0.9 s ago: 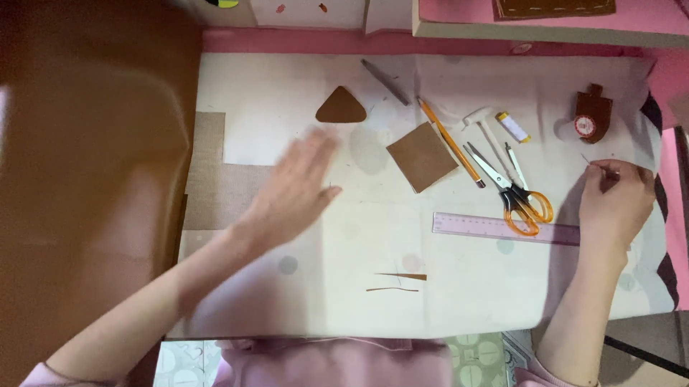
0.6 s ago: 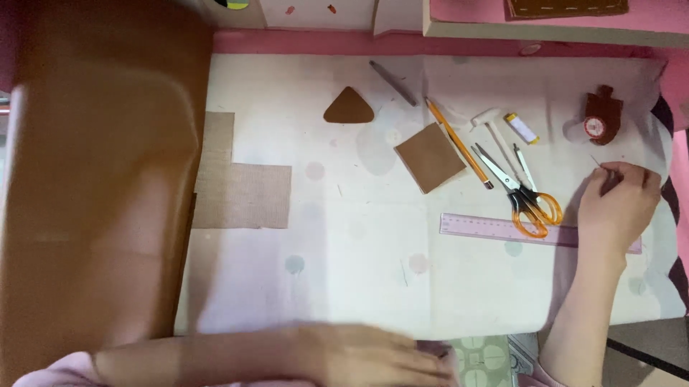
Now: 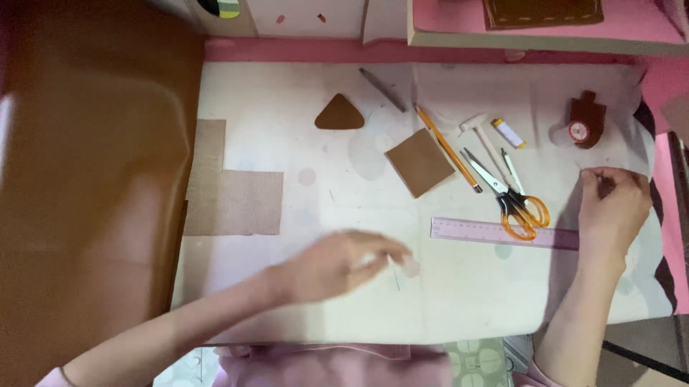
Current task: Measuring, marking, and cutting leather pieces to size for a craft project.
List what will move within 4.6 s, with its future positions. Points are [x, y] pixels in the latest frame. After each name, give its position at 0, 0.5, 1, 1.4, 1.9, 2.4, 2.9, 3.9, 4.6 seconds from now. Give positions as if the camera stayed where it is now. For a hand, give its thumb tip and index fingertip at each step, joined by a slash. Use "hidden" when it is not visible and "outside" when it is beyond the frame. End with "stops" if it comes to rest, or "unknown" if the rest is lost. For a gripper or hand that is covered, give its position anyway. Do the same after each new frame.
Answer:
brown leather square: [420, 162] [418, 166] [364, 193] [358, 192] [343, 191] [344, 190] [347, 203] stops
beige square piece: hidden hidden [412, 157] [412, 133] [407, 142] stops
slim silver craft knife: [512, 171] [512, 171] [512, 171] [512, 171] [513, 171] [512, 176] [471, 182] hidden [499, 101]
left hand: [388, 266]/[409, 258] [384, 218]/[398, 181] [363, 238]/[371, 202] [370, 204]/[361, 162] [333, 164]/[342, 162] [330, 166]/[343, 165] [345, 179]/[350, 180] [350, 184]/[351, 179] [350, 183]/[351, 180]
right hand: [591, 175]/[591, 173] [592, 157]/[592, 142] [405, 176]/[402, 158] [413, 165]/[398, 149] [526, 171]/[522, 169] [521, 181]/[521, 183] [456, 182]/[463, 176] [415, 142]/[407, 142] [402, 111]/[408, 107]

